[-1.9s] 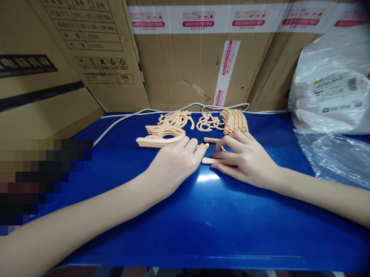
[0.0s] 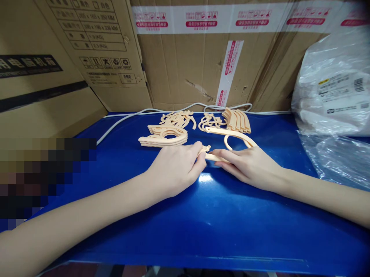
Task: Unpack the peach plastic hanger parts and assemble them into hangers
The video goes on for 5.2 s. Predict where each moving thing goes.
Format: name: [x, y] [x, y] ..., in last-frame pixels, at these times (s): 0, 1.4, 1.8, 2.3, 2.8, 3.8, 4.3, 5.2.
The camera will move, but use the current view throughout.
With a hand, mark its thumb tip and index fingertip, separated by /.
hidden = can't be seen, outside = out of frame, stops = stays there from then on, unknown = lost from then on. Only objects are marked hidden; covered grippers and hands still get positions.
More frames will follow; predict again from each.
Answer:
left hand: [203, 152]/[197, 162] [210, 160]/[196, 160] [210, 160]/[192, 157] [210, 161]/[190, 158] [212, 161]/[193, 158] [210, 162]/[193, 159] [209, 162]/[196, 159] [208, 164]/[195, 165]
right hand: [217, 164]/[213, 157] [221, 163]/[215, 157] [222, 162]/[215, 157] [221, 164]/[215, 161] [221, 164]/[215, 164] [221, 166]/[214, 163] [221, 166]/[212, 161] [220, 167]/[221, 167]

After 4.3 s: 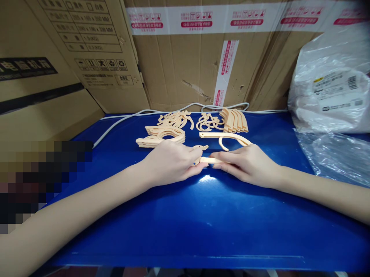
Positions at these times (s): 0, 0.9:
right hand: [217, 166]/[208, 161] [216, 167]/[217, 167]

